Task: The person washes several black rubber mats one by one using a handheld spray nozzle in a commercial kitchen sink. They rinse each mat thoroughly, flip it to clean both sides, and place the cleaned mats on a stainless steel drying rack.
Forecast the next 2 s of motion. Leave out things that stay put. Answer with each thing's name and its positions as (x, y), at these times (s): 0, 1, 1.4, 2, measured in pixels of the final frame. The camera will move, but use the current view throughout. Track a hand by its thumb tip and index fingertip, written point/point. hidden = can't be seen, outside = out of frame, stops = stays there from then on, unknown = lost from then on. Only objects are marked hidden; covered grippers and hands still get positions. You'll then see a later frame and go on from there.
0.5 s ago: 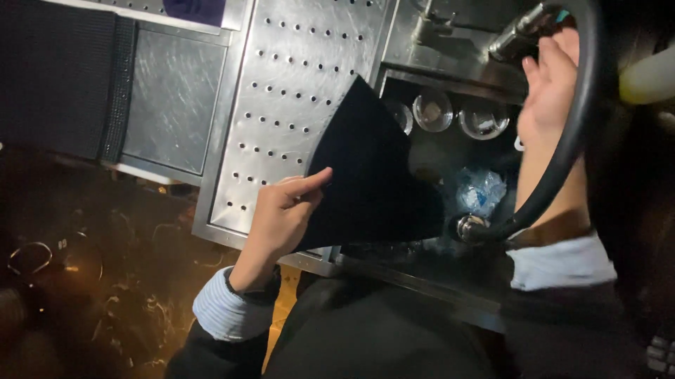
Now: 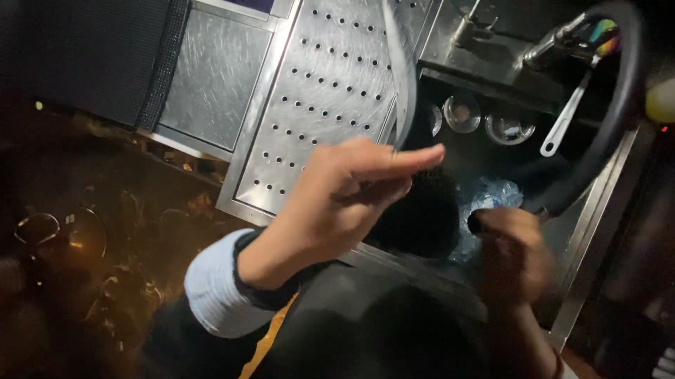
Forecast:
black rubber mat: (420, 189) (299, 157) (213, 99) (84, 34)
left hand: (406, 183)/(435, 154) (187, 161)/(193, 127) (90, 94)/(89, 67) outside/(5, 3)
right hand: (501, 234)/(499, 231) (394, 164)/(422, 168) (327, 104)/(342, 94) (192, 27)/(198, 11)

